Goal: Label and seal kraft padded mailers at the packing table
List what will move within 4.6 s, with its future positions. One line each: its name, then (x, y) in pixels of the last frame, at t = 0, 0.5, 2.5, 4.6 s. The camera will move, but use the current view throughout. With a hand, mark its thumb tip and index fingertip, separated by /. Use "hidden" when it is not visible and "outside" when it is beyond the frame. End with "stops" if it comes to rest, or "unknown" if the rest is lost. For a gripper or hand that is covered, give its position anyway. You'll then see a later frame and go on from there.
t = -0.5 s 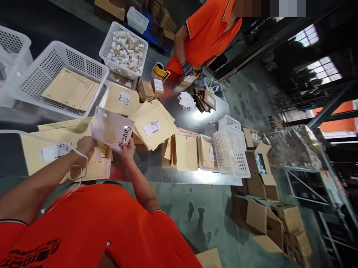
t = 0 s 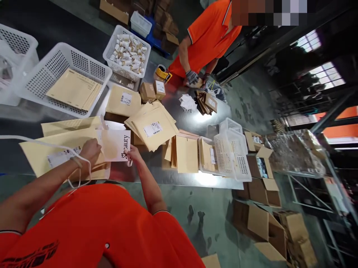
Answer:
kraft padded mailer with label: (63, 153) (84, 154) (93, 155) (155, 125)
left hand: (99, 145)/(99, 149) (111, 153)/(111, 156) (105, 155)/(111, 148) (91, 96)/(77, 87)

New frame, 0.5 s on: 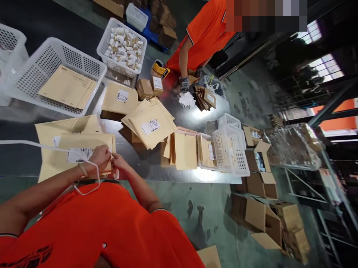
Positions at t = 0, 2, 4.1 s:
kraft padded mailer with label: (81, 153) (91, 155) (153, 123)
left hand: (109, 152)/(108, 155) (103, 154)/(109, 147) (85, 94)/(70, 85)

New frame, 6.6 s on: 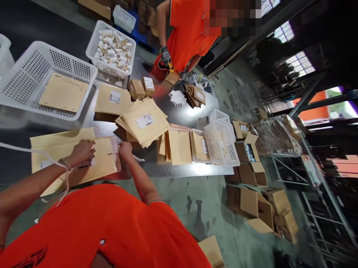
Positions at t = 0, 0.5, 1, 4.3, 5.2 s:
kraft padded mailer with label: (88, 161) (84, 162) (82, 159) (146, 121) (146, 121)
kraft padded mailer with label: hidden hidden hidden (67, 158) (79, 162)
white adhesive backing strip: hidden (119, 145) (134, 155) hidden hidden
left hand: (98, 151)/(98, 148) (93, 158)/(96, 145) (98, 155)/(101, 145) (102, 153)/(97, 157) (106, 155)/(107, 158)
right hand: (115, 148)/(115, 147) (123, 135)/(120, 136) (115, 149)/(113, 146) (133, 154)/(132, 150) unknown

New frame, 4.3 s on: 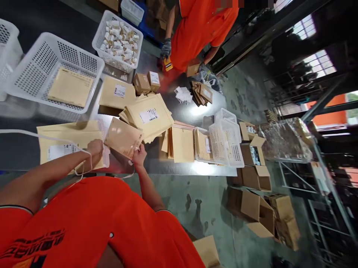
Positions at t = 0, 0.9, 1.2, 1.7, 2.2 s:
kraft padded mailer with label: (70, 150) (81, 154) (85, 159) (87, 158) (85, 153)
white adhesive backing strip: hidden hidden hidden (122, 144) (141, 153)
left hand: (104, 147)/(100, 150) (108, 149)/(109, 151) (101, 145)/(102, 142) (91, 156)/(100, 142) (94, 149)/(98, 138)

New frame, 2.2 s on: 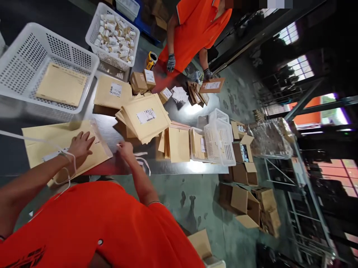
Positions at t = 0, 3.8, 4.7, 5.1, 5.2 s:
kraft padded mailer with label: (81, 155) (148, 117) stops
kraft padded mailer with label: (49, 144) hidden (3, 156) (24, 155) (29, 154)
pale pink beauty packet: hidden (121, 134) (76, 142) stops
right hand: (119, 147)/(121, 146) (132, 139)/(134, 142) (85, 145)/(85, 145) (81, 151)/(80, 152) (74, 152)/(74, 153)

